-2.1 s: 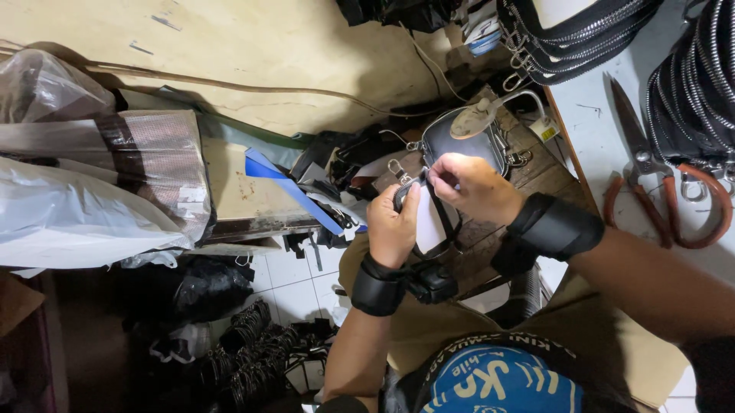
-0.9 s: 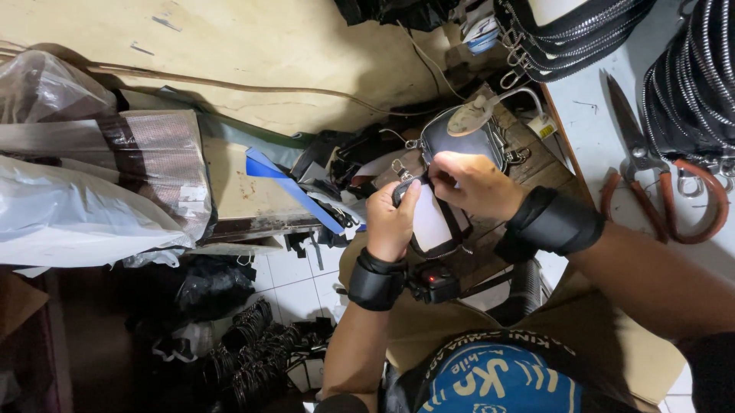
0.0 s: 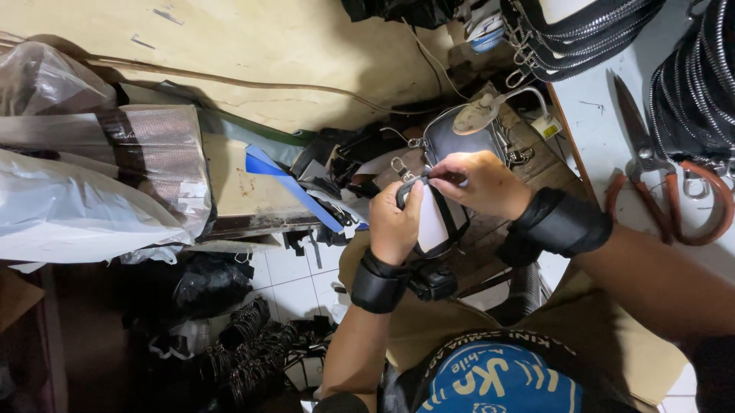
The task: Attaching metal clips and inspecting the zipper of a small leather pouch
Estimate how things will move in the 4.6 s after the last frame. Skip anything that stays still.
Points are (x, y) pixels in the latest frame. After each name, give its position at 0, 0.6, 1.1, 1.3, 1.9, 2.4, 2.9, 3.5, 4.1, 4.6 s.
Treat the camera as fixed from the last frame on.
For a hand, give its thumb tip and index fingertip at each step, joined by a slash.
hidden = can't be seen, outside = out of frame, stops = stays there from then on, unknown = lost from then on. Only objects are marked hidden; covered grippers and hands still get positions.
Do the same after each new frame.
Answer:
left hand: (421, 180)/(415, 207) (416, 180)/(411, 206) (422, 181)/(417, 209) (419, 180)/(416, 208) (420, 181)/(413, 208) (418, 182)/(414, 208) (412, 182)/(411, 204) (408, 181)/(407, 205) (396, 184)/(399, 201) (403, 185)/(406, 200)
right hand: (436, 181)/(435, 176) (437, 179)/(444, 176) (435, 182)/(435, 178) (436, 181)/(439, 174) (434, 182)/(436, 179) (435, 182)/(441, 177) (437, 179)/(441, 178) (439, 178)/(444, 179) (441, 178)/(447, 175) (474, 189)/(469, 176)

